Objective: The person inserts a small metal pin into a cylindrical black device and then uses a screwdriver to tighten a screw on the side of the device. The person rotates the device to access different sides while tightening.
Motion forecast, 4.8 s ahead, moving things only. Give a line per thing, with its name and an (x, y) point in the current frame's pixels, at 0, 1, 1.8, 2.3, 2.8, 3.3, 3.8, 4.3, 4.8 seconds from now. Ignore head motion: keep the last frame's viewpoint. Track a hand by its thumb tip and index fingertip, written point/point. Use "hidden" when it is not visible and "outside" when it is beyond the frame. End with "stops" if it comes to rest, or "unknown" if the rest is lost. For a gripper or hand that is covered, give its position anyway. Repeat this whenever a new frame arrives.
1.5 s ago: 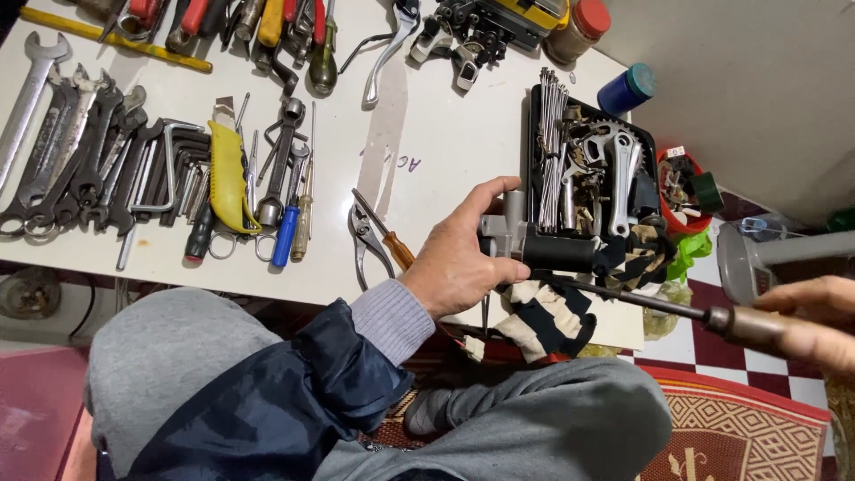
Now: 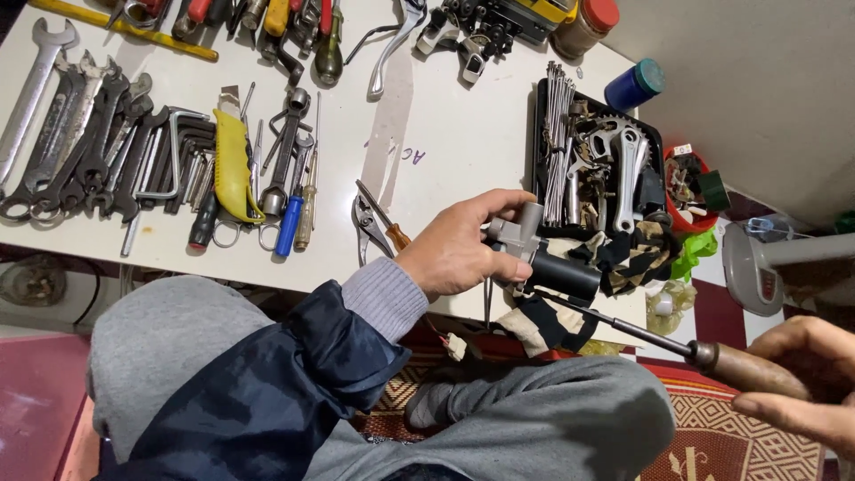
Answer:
black cylindrical motor with gray gearbox: (540, 265) (549, 262) (529, 259) (523, 258) (528, 257) (528, 258) (521, 252) stops
long wooden-handled screwdriver: (681, 349) (709, 345) (666, 370) (658, 372) (662, 373) (672, 364) (656, 366) stops
left hand: (524, 278)/(535, 202) (539, 264)/(545, 194) (530, 216)/(535, 192) (530, 207)/(530, 192) (531, 204)/(535, 187) (531, 204)/(537, 188) (528, 197)/(534, 176) (534, 205)/(544, 180) (530, 197)/(535, 179)
right hand: (736, 408)/(752, 371) (751, 398)/(767, 329) (727, 410)/(696, 393) (723, 413)/(697, 387) (712, 417)/(694, 370) (704, 399)/(739, 359) (702, 451)/(703, 384) (739, 416)/(694, 389) (716, 413)/(704, 371)

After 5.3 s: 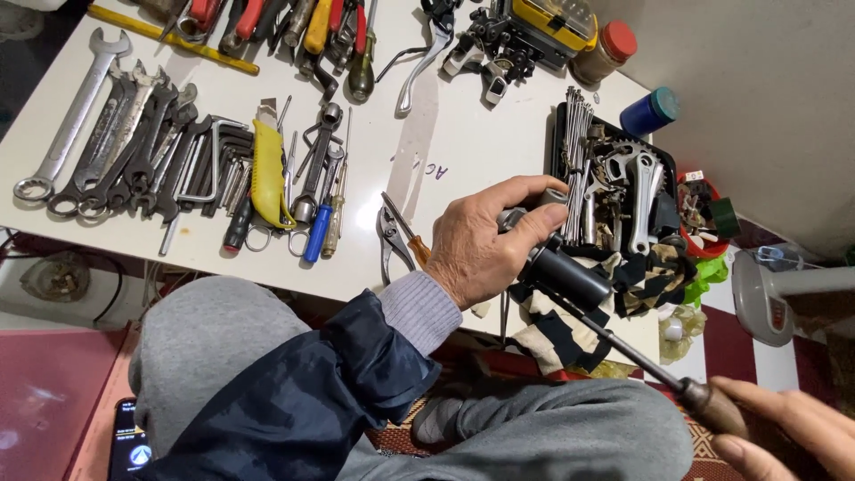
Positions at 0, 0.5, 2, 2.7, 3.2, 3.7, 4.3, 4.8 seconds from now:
left hand: (559, 213)/(564, 196) (557, 211)/(562, 193) (560, 215)/(565, 197) (556, 213)/(559, 195) (558, 196)/(546, 199) (559, 199)/(548, 201) (560, 198)/(548, 202) (562, 202)/(555, 193)
right hand: (716, 441)/(712, 383) (724, 426)/(751, 367) (723, 428)/(697, 407) (729, 432)/(693, 389) (723, 418)/(748, 367) (691, 439)/(716, 393) (695, 430)/(714, 389) (720, 408)/(681, 399)

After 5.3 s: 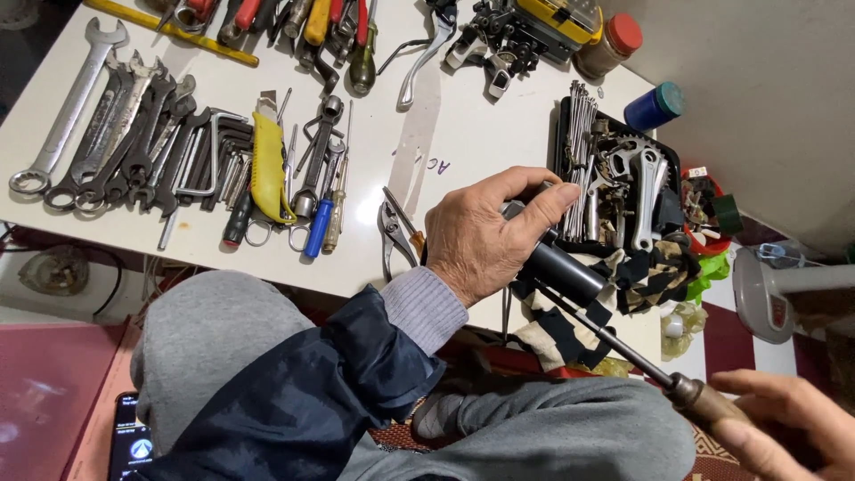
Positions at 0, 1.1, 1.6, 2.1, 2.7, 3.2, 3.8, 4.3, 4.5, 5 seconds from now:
black cylindrical motor with gray gearbox: (545, 259) (544, 257) (542, 257) (542, 255) (543, 261) (544, 256) (537, 265) (532, 257) (524, 264) (524, 250)
long wooden-handled screwdriver: (664, 379) (669, 373) (669, 374) (660, 378) (663, 379) (657, 384) (654, 381) (640, 375) (626, 385) (637, 384)
left hand: (570, 195)/(560, 197) (572, 195)/(563, 186) (567, 195)/(560, 188) (568, 192)/(561, 181) (573, 197)/(564, 190) (572, 197)/(567, 182) (563, 198)/(555, 193) (547, 179)/(537, 198) (535, 172)/(530, 205) (531, 163)/(527, 190)
right hand: (719, 430)/(715, 380) (694, 436)/(719, 386) (733, 422)/(716, 404) (723, 413)/(690, 393) (704, 426)/(703, 375) (692, 435)/(677, 391) (698, 416)/(674, 388) (671, 432)/(662, 373) (660, 423)/(640, 374) (675, 422)/(649, 374)

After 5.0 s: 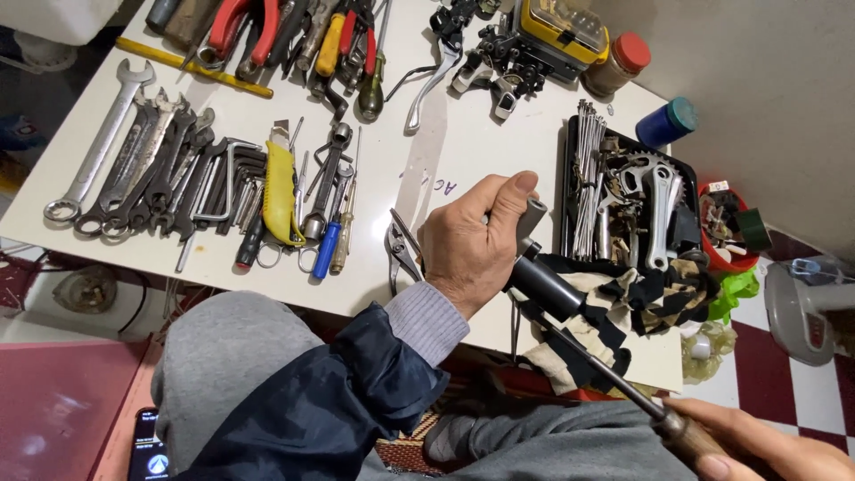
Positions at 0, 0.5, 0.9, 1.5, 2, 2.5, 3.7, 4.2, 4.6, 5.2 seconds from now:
black cylindrical motor with gray gearbox: (525, 271) (529, 280) (531, 286) (537, 285) (529, 276) (537, 281) (534, 281) (531, 276) (530, 279) (530, 285)
long wooden-handled screwdriver: (652, 409) (685, 394) (682, 394) (698, 389) (683, 377) (688, 393) (680, 393) (682, 376) (692, 370) (701, 375)
left hand: (529, 187)/(529, 212) (530, 186)/(541, 226) (539, 194)/(543, 236) (542, 193)/(539, 234) (537, 186)/(520, 233) (542, 190)/(519, 237) (542, 192)/(516, 239) (538, 188)/(515, 235) (539, 190)/(513, 236) (545, 196)/(515, 240)
right hand: (693, 451)/(665, 399) (723, 447)/(701, 383) (717, 449)/(703, 378) (712, 446)/(735, 378) (719, 461)/(727, 415) (749, 417)/(704, 391) (739, 427)/(695, 390) (727, 431)/(731, 382) (724, 435)/(754, 378) (730, 437)/(758, 377)

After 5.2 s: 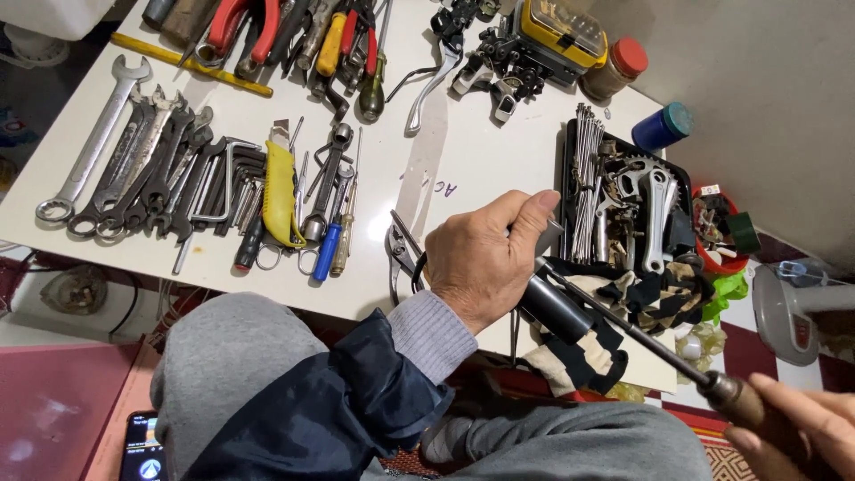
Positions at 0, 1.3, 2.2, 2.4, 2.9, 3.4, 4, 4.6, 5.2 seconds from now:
long wooden-handled screwdriver: (700, 378) (692, 382) (686, 393) (688, 386) (700, 377) (683, 391) (678, 392) (677, 393) (668, 395)
right hand: (729, 439)/(756, 380) (743, 439)/(740, 382) (719, 464)/(725, 418) (734, 442)/(724, 391) (730, 437)/(756, 380) (719, 455)/(709, 411) (742, 435)/(701, 400) (736, 429)/(709, 392) (710, 440)/(695, 405)

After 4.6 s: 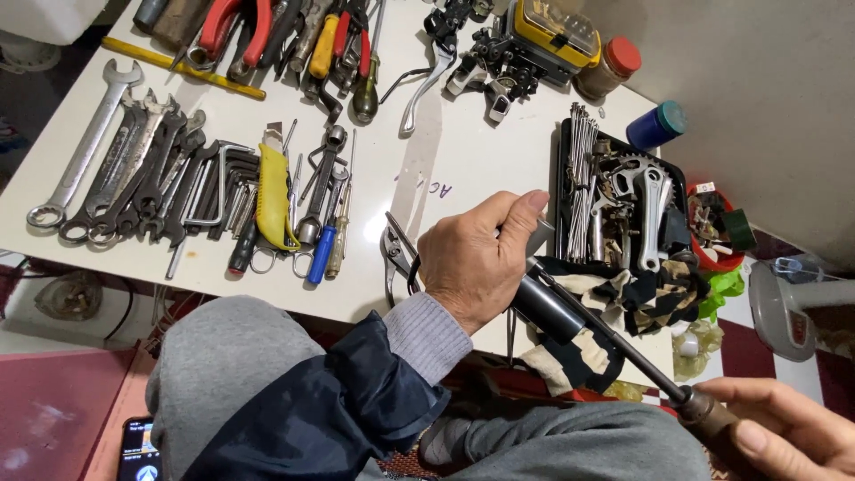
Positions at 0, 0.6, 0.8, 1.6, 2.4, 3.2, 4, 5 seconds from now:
black cylindrical motor with gray gearbox: (528, 290) (523, 291) (520, 286) (523, 283) (486, 183) (507, 201) (574, 236) (643, 256)
long wooden-handled screwdriver: (673, 391) (664, 394) (664, 392) (626, 345) (586, 295) (490, 262) (495, 279) (495, 279)
left hand: (540, 201)/(509, 247) (536, 203)/(508, 249) (533, 200)/(508, 244) (535, 194)/(523, 226) (459, 150)/(452, 150) (498, 181)/(471, 162) (584, 240)/(547, 181) (628, 309)/(644, 203)
right hand: (732, 427)/(705, 390) (707, 438)/(691, 403) (710, 433)/(686, 404) unknown

